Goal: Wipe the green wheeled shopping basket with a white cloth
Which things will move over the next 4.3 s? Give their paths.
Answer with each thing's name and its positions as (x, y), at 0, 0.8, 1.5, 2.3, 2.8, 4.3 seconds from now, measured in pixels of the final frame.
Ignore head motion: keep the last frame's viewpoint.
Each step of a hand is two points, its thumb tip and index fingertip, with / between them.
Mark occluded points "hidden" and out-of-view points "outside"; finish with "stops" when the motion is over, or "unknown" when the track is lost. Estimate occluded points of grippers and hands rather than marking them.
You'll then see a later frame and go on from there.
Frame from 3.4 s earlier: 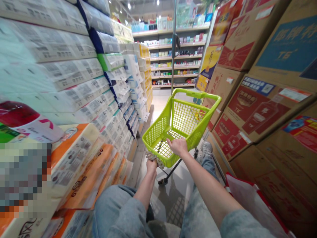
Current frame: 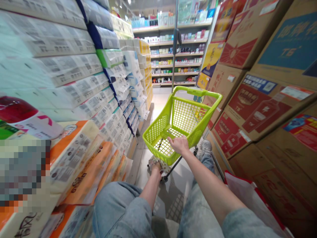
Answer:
white cloth: (158, 164) (138, 149) (171, 152) (163, 148) (167, 148) (162, 162)
left hand: (159, 160)/(159, 161) (144, 150)/(144, 144) (172, 157)/(171, 158) (164, 150)/(162, 151) (167, 152)/(166, 152) (158, 160)/(161, 160)
right hand: (168, 137)/(174, 145) (168, 138)/(173, 145) (172, 139)/(178, 145) (179, 139)/(186, 144) (169, 146)/(174, 154) (170, 149)/(176, 156)

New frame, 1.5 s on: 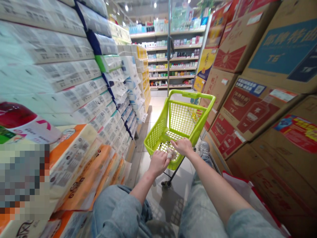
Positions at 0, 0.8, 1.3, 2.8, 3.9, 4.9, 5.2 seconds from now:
white cloth: (169, 154) (162, 150) (165, 150) (160, 164) (151, 141) (161, 142) (161, 144)
left hand: (171, 158)/(170, 160) (162, 152)/(161, 153) (166, 154)/(165, 154) (157, 162)/(159, 162) (150, 144)/(152, 140) (158, 149)/(161, 140) (158, 153)/(160, 143)
right hand: (171, 141)/(176, 147) (177, 141)/(184, 145) (168, 148)/(173, 156) (168, 151)/(174, 158) (163, 151)/(168, 158) (168, 152)/(175, 159) (169, 153)/(176, 159)

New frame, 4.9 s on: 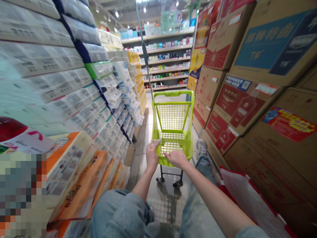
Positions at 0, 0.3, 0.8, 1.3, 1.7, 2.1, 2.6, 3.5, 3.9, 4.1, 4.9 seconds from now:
green wheeled shopping basket: (172, 131) (172, 131) (171, 132) (170, 131) (165, 132) (163, 133) (160, 134) (162, 134) (165, 133) stops
white cloth: (156, 143) (156, 146) (150, 137) (149, 139) (150, 145) (144, 138) (144, 150) (147, 148) (152, 149) (155, 152) (147, 153)
left hand: (153, 151)/(156, 141) (154, 154)/(155, 145) (148, 143)/(146, 135) (150, 146)/(149, 146) (155, 152)/(152, 153) (148, 144)/(146, 145) (149, 158)/(147, 158) (151, 156)/(149, 155) (158, 155)/(154, 155) (160, 159)/(158, 159) (154, 155)/(157, 155)

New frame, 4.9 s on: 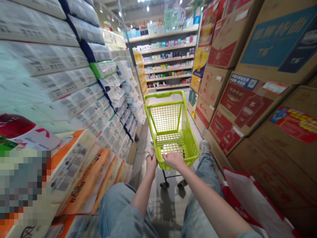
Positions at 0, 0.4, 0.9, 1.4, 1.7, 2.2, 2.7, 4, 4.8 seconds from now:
white cloth: (150, 151) (155, 158) (158, 161) (155, 155) (158, 159) (157, 154) (156, 150) (157, 140) (161, 147)
left hand: (157, 153)/(160, 154) (158, 153)/(159, 153) (161, 160)/(163, 158) (158, 151)/(161, 150) (152, 154)/(161, 150) (161, 153)/(163, 151) (162, 151)/(163, 151) (158, 142)/(157, 143) (164, 150)/(161, 150)

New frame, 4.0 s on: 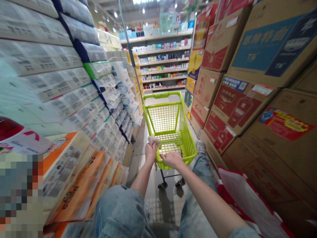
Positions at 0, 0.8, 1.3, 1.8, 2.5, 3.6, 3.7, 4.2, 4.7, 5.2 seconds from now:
green wheeled shopping basket: (167, 132) (168, 132) (167, 131) (166, 132) (164, 133) (163, 134) (162, 135) (164, 135) (163, 135) (161, 135)
white cloth: (153, 141) (158, 148) (154, 139) (154, 142) (154, 142) (153, 143) (152, 143) (152, 142) (149, 138) (153, 146)
left hand: (154, 143)/(154, 145) (160, 151)/(157, 151) (156, 143)/(154, 143) (156, 144)/(155, 145) (156, 144)/(153, 145) (154, 143)/(152, 145) (154, 143)/(153, 145) (154, 143)/(152, 144) (151, 139)/(149, 141) (157, 147)/(154, 148)
right hand: (160, 154)/(166, 159) (163, 154)/(168, 159) (163, 155)/(167, 159) (165, 155)/(169, 159) (168, 157)/(172, 161) (162, 159)/(163, 164) (160, 161)/(164, 165) (164, 169)/(168, 170) (164, 170)/(168, 172) (166, 168)/(170, 169)

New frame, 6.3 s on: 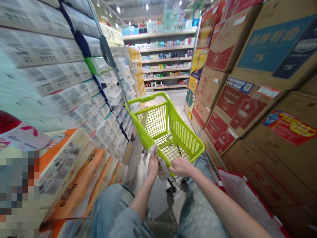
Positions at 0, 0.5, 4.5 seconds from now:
white cloth: (159, 163) (150, 151) (145, 144)
left hand: (154, 154)/(156, 152) (152, 150)/(155, 148) (148, 145)/(147, 142)

